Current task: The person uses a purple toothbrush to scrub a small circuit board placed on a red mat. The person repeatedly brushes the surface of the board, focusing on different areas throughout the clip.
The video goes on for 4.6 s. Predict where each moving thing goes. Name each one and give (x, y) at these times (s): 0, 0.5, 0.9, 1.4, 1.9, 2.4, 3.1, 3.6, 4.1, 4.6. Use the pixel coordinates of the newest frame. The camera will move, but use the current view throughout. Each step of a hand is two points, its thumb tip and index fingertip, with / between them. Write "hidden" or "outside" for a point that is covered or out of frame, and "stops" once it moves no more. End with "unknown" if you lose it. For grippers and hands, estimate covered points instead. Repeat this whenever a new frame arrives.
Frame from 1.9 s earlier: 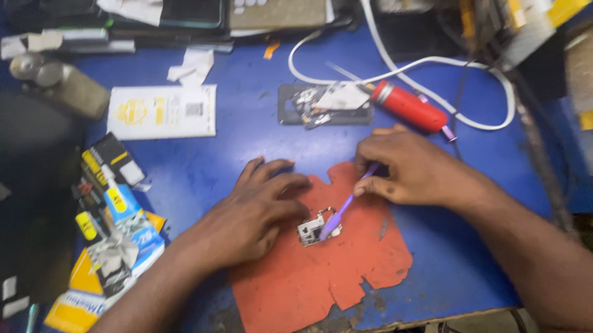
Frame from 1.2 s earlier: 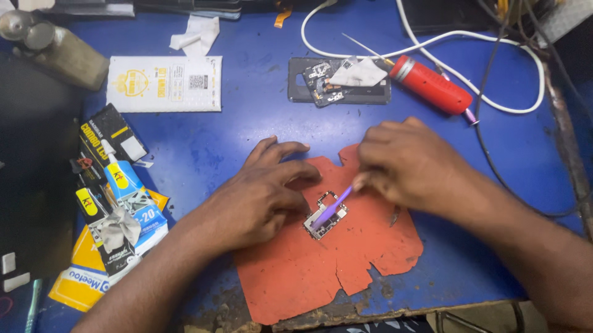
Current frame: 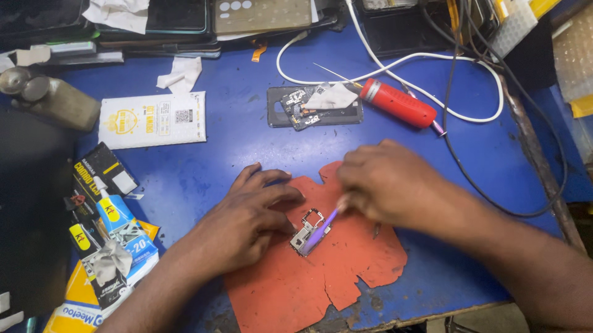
purple toothbrush: (327, 222) (323, 226) (329, 224) (324, 229) (328, 226) (332, 215) (326, 232) (331, 211) (323, 229) (328, 217)
right hand: (340, 208)/(351, 193) (339, 210)/(353, 194) (342, 213)/(355, 196) (347, 210)/(359, 197) (353, 209)/(364, 198) (350, 204)/(365, 192) (348, 212)/(362, 200) (354, 205)/(359, 193) (359, 213)/(351, 210) (363, 209)/(355, 204)

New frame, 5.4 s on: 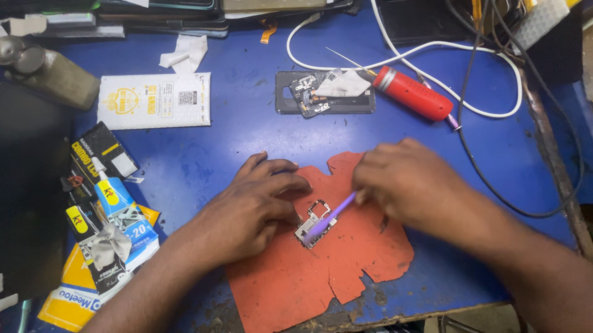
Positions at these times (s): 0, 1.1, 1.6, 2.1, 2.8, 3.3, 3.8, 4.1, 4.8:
purple toothbrush: (336, 212) (321, 221) (334, 205) (340, 215) (344, 209) (336, 213) (326, 224) (328, 219) (331, 224)
left hand: (280, 228)/(293, 225) (282, 225)/(293, 222) (278, 222)/(297, 213) stops
right hand: (364, 201)/(361, 195) (357, 202)/(355, 197) (366, 192)/(364, 188) (372, 201)/(366, 196) (379, 193)/(367, 192) (369, 199)/(363, 196) (364, 206)/(358, 202) stops

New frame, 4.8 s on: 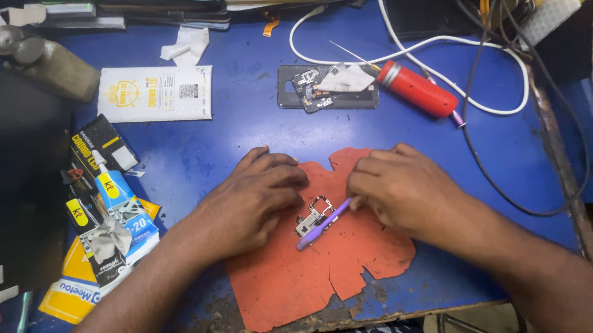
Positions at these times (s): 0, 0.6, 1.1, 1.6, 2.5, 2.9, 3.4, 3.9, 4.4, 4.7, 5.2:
purple toothbrush: (332, 217) (333, 219) (340, 203) (336, 214) (342, 211) (345, 198) (325, 220) (330, 204) (333, 204) (336, 206) (327, 220)
right hand: (367, 199)/(366, 194) (374, 196)/(366, 195) (379, 186)/(367, 185) (376, 199)/(365, 193) (377, 196)/(370, 191) (372, 188)/(372, 181) (370, 199)/(357, 195) (373, 194)/(360, 189) (368, 192)/(363, 190) (374, 190)/(365, 189) (373, 200)/(364, 195)

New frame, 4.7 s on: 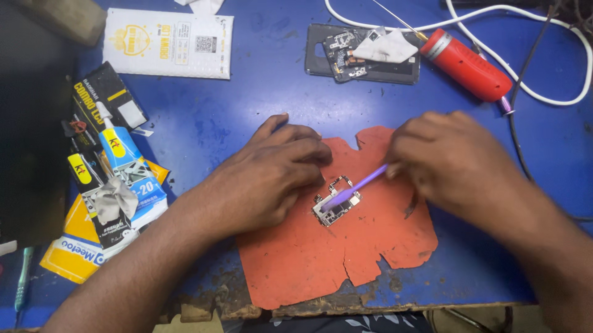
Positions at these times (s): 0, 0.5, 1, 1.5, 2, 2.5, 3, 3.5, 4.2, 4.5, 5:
purple toothbrush: (358, 187) (347, 201) (360, 188) (363, 193) (354, 197) (363, 181) (347, 195) (342, 198) (345, 198) (342, 201) (343, 196)
right hand: (402, 173)/(393, 172) (401, 184)/(392, 177) (408, 176)/(396, 170) (408, 179)/(398, 175) (407, 175)/(400, 175) (403, 167)/(399, 165) (399, 192)/(385, 180) (393, 188)/(381, 181) (393, 188)/(382, 179) (388, 188)/(377, 183) (394, 183)/(380, 178)

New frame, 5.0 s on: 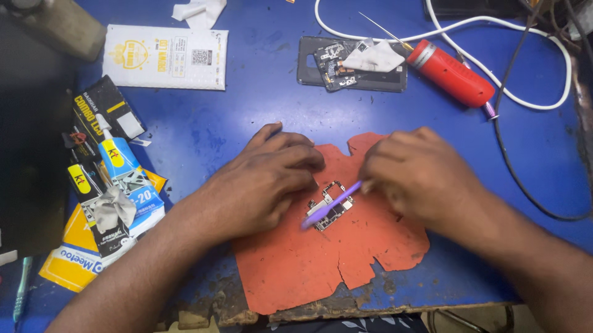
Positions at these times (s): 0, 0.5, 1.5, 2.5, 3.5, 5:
purple toothbrush: (337, 200) (352, 184) (352, 200) (345, 198) (339, 209) (351, 191)
right hand: (387, 187)/(373, 181) (379, 172)/(381, 169) (394, 185)/(385, 183) (396, 182)/(382, 178) (390, 187)/(380, 185) (395, 178)/(384, 174)

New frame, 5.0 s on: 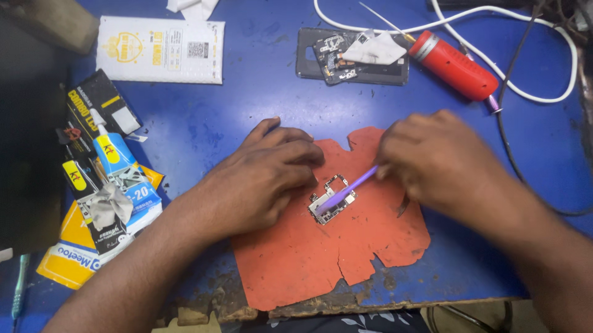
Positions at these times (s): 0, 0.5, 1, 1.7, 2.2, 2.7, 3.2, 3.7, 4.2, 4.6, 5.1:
purple toothbrush: (351, 187) (353, 188) (348, 192) (343, 195) (355, 184) (350, 195) (352, 199) (362, 185) (342, 198) (351, 188) (337, 197)
right hand: (396, 174)/(385, 170) (392, 174)/(387, 170) (397, 174)/(392, 172) (384, 176)/(385, 175) (389, 171)/(386, 163) (395, 180)/(385, 177) (403, 180)/(394, 177) (393, 170)/(393, 166) (390, 177)/(383, 175) (396, 177)/(386, 172) (386, 175)/(379, 173)

